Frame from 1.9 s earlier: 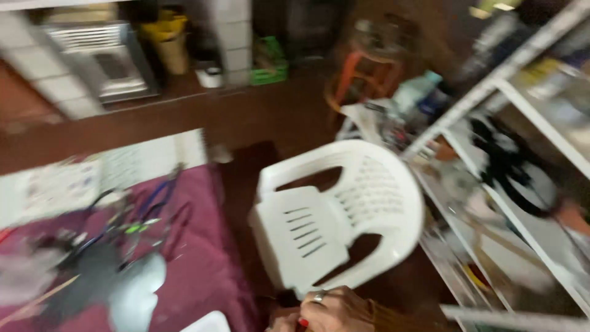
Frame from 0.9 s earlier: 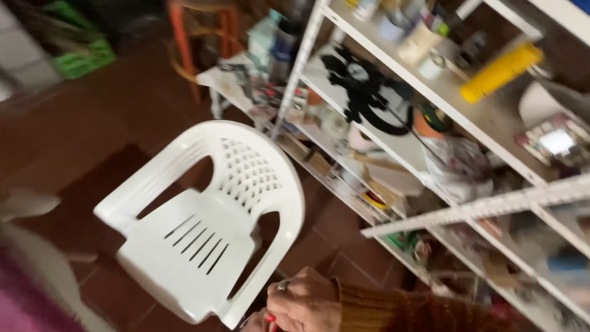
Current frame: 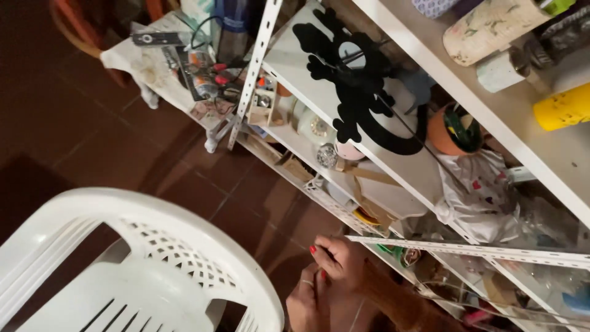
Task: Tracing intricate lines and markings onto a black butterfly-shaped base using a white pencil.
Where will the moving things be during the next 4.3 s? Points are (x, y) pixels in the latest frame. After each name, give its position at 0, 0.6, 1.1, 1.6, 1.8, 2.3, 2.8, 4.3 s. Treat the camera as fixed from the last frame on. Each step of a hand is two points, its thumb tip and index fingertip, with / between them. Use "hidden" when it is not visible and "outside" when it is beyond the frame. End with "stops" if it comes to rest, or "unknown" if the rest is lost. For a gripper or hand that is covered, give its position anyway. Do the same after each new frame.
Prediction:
green and yellow utility knife: (457, 128) (457, 128) (416, 268) outside outside outside outside outside
left hand: (321, 269)/(319, 262) (325, 270)/(324, 273) unknown
right hand: (313, 248)/(323, 256) (402, 162)/(406, 160) (479, 92)/(496, 72) (372, 317)/(371, 314) outside outside outside outside

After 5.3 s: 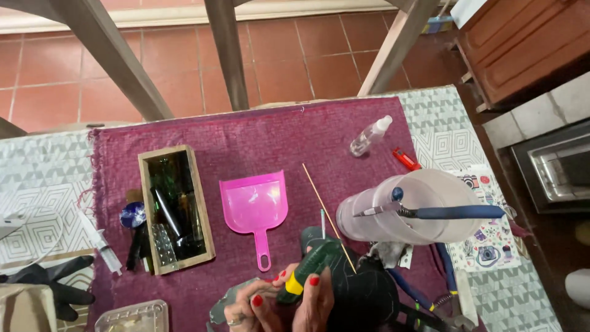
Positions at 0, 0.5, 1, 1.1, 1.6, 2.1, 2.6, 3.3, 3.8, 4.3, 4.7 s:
green and yellow utility knife: (307, 271) (285, 290) outside outside outside outside outside outside outside outside outside
short white pencil: hidden hidden (244, 329) (252, 330) outside outside outside outside outside outside outside
left hand: (254, 295)/(257, 295) (248, 308)/(248, 305) (255, 331)/(257, 319) outside/(264, 317) outside outside outside outside outside outside outside
right hand: (303, 280)/(307, 253) (284, 309)/(287, 274) outside outside outside outside outside outside outside outside outside

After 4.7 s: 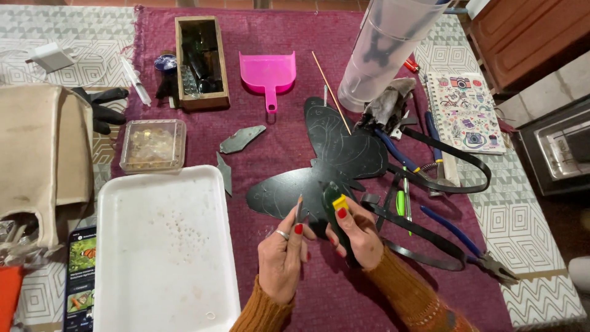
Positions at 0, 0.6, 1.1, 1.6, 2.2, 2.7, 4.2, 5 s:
green and yellow utility knife: (339, 219) (320, 226) (317, 246) (325, 230) (322, 222) (324, 221) (326, 217) (326, 225)
short white pencil: (299, 210) (273, 231) (270, 233) (291, 230) (299, 215) (306, 220) stops
left hand: (300, 227)/(301, 200) (310, 238)/(289, 241) (306, 236)/(284, 241) (308, 233)/(298, 228) (297, 229)/(311, 222) (305, 233)/(311, 216) (303, 233)/(318, 227) (303, 234)/(316, 237)
right hand: (341, 206)/(326, 210) (320, 237)/(324, 239) (317, 238)/(302, 232) (323, 239)/(318, 221) (332, 223)/(330, 204) (338, 222)/(329, 202) (334, 220)/(334, 197) (332, 224)/(329, 207)

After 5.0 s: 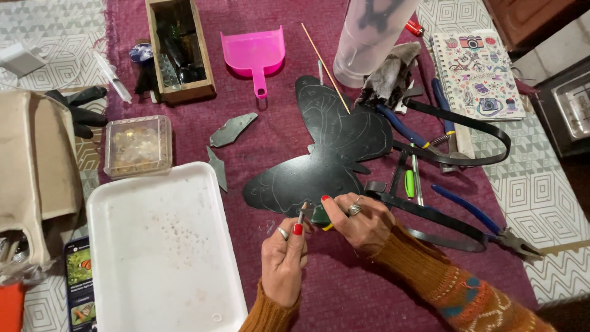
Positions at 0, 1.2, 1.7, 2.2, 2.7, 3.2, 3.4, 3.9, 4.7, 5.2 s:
green and yellow utility knife: (322, 217) (322, 217) (319, 215) (339, 179) (328, 231) (320, 148) (306, 147) (294, 145) (282, 147) (262, 154)
short white pencil: (301, 214) (297, 213) (301, 213) (299, 218) (282, 215) (276, 170) (275, 155) (271, 148) (264, 152) (244, 161)
left hand: (299, 227)/(313, 228) (295, 227)/(306, 214) (300, 229)/(303, 209) (298, 236)/(299, 212) (283, 232)/(295, 224) (268, 185)/(291, 192) (267, 171)/(288, 181) (271, 162)/(289, 162) (263, 162)/(279, 157) (241, 174)/(261, 175)
right hand: (330, 215)/(323, 198) (334, 217)/(325, 197) (332, 216)/(322, 195) (339, 190)/(343, 164) (332, 233)/(331, 209) (341, 149)/(332, 105) (328, 143)/(320, 110) (318, 145)/(306, 116) (303, 137)/(299, 116) (285, 132)/(282, 115)

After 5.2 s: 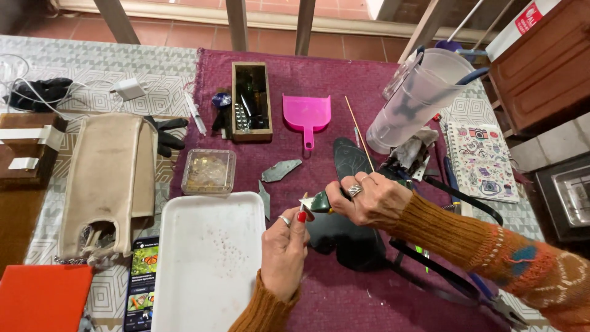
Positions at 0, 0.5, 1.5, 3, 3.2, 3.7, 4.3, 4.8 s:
green and yellow utility knife: (320, 203) (319, 196) (315, 208) (318, 215) (320, 220) (325, 216) (330, 214) (361, 176)
short white pencil: (302, 205) (291, 206) (300, 208) (293, 207) (304, 210) (310, 212) (314, 213) (307, 213)
left hand: (300, 215)/(312, 217) (290, 220)/(302, 223) (298, 218)/(309, 226) (295, 221)/(307, 222) (304, 225)/(314, 219) (312, 228)/(318, 217) (315, 226)/(326, 218) (303, 230)/(317, 236)
right hand: (340, 189)/(342, 177) (336, 199)/(334, 182) (336, 200)/(334, 188) (339, 211)/(335, 192) (339, 216)/(336, 199) (340, 221)/(340, 197) (347, 211)/(350, 195) (381, 185)/(377, 165)

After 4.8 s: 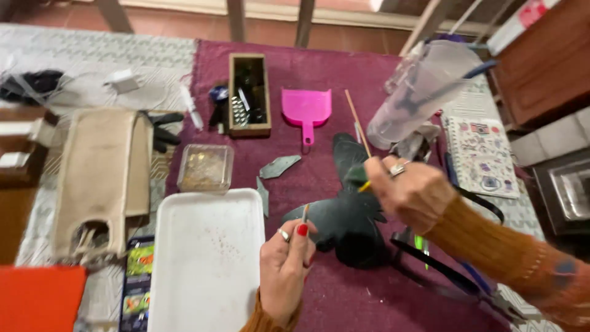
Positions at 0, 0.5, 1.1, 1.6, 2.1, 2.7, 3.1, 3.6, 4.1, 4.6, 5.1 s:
green and yellow utility knife: (358, 177) (330, 225) (331, 226) (365, 188) (336, 225) (338, 228) (338, 226) (358, 195) (336, 227) (336, 227) (337, 217)
short white pencil: (304, 215) (312, 223) (312, 227) (305, 226) (315, 222) (318, 223) (316, 221) (319, 218) (321, 223) (320, 224) (314, 219)
left hand: (300, 233)/(314, 238) (305, 232)/(320, 247) (303, 233)/(315, 252) (297, 237)/(307, 253) (307, 232)/(318, 237) (308, 231)/(322, 247) (308, 232)/(320, 247) (312, 233)/(322, 240) (319, 238)/(327, 229) (321, 239)/(323, 233) (316, 232)/(320, 230)
right hand: (377, 185)/(373, 166) (348, 222)/(342, 204) (349, 218)/(344, 205) (382, 183)/(376, 164) (353, 226)/(348, 206) (357, 228)/(352, 209) (359, 223)/(352, 207) (376, 203)/(373, 183) (355, 230)/(351, 209) (357, 223)/(352, 207) (359, 211)/(354, 198)

